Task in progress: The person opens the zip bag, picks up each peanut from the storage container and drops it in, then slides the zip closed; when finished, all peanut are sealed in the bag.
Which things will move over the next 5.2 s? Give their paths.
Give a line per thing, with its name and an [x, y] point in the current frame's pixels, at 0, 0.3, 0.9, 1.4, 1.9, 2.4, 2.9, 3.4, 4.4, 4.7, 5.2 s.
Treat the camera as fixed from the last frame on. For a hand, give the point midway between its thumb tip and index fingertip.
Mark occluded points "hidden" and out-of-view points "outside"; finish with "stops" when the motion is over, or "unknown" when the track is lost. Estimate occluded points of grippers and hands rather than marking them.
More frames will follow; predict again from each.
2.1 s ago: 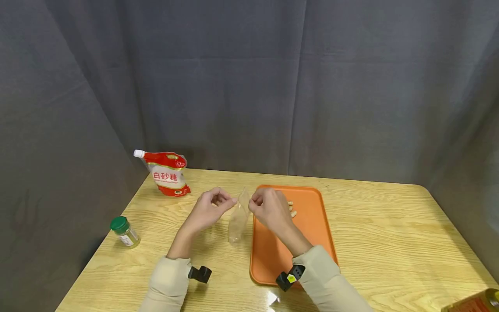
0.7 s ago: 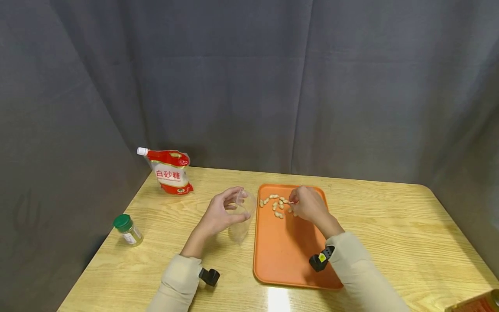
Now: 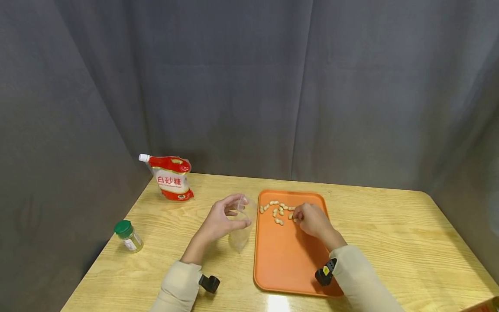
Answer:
peanut in shell: [295, 218] [293, 210] [258, 200] [248, 201] [246, 205] hidden hidden hidden hidden hidden hidden
peanut in shell: [278, 221] [278, 221] [278, 221] [278, 221] [278, 221] [278, 221] [278, 221] [278, 221] [253, 199] [247, 200] [246, 204]
right hand: [294, 216] [292, 209] [258, 197] [250, 200] [250, 202] [269, 205] [277, 218] [276, 217] [252, 198] [248, 200] [244, 203]

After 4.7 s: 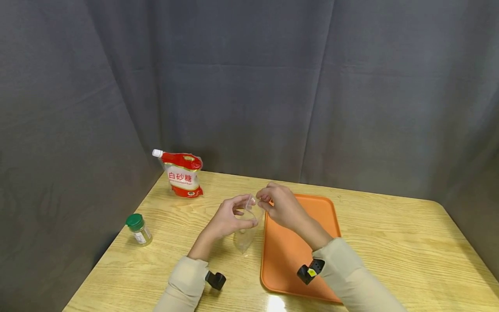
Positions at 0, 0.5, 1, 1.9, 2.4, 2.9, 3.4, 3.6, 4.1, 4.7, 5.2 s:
peanut in shell: hidden hidden hidden [299, 219] [298, 217] [298, 215] [284, 204] [275, 200] [257, 201] [253, 205] hidden
right hand: [258, 200] [254, 202] [256, 202] [299, 211] [296, 214] [297, 212] [282, 201] [274, 199] [258, 201] [255, 203] [270, 195]

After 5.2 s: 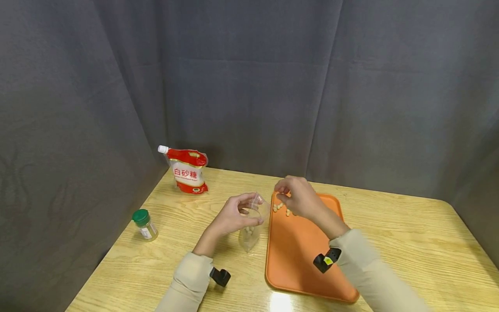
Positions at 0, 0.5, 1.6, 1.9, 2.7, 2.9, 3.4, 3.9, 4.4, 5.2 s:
peanut in shell: hidden [305, 208] [300, 206] [286, 200] [261, 199] [257, 201] [256, 205] hidden hidden hidden
right hand: [275, 193] [302, 199] [298, 202] [285, 197] [262, 198] [260, 199] [258, 203] [270, 193] [284, 202] [283, 210]

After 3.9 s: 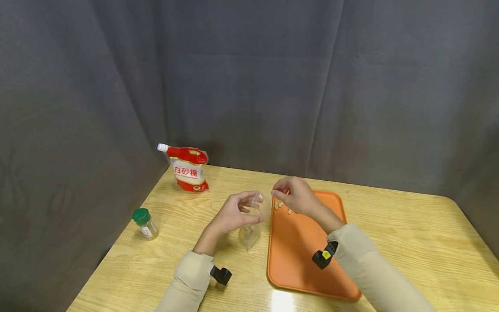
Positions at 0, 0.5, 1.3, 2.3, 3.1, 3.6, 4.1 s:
peanut in shell: [289, 211] [289, 211] [286, 208] [265, 194] [256, 200] hidden hidden
right hand: [272, 191] [285, 200] [285, 208] [264, 192] [257, 197] [277, 193] [291, 202]

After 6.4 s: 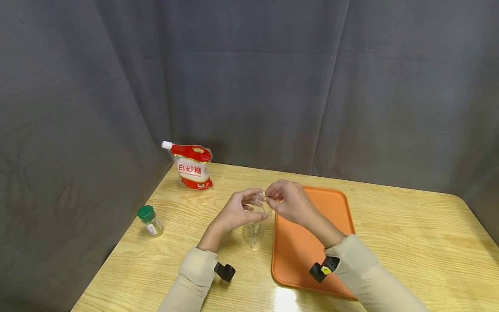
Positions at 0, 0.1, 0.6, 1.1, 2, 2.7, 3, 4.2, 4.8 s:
peanut in shell: [285, 202] [285, 202] [285, 202] [285, 202] [286, 201] [289, 199] [282, 188] [260, 197] [258, 198]
right hand: [266, 196] [265, 196] [269, 191] [283, 191] [287, 202] [287, 196] [281, 188] [260, 196] [260, 192]

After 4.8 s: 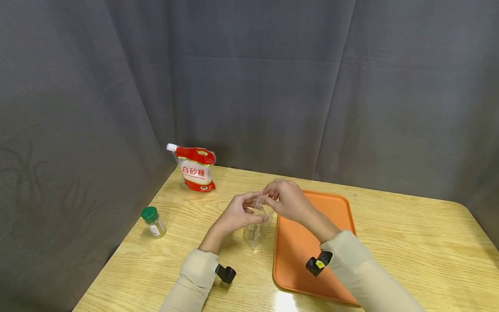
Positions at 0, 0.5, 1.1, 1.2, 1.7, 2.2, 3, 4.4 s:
peanut in shell: [283, 207] [283, 207] [282, 203] [282, 203] [286, 198] [278, 191] [269, 198] hidden
right hand: [263, 195] [281, 197] [283, 205] [282, 204] [283, 198] [276, 191] [266, 197] [302, 197]

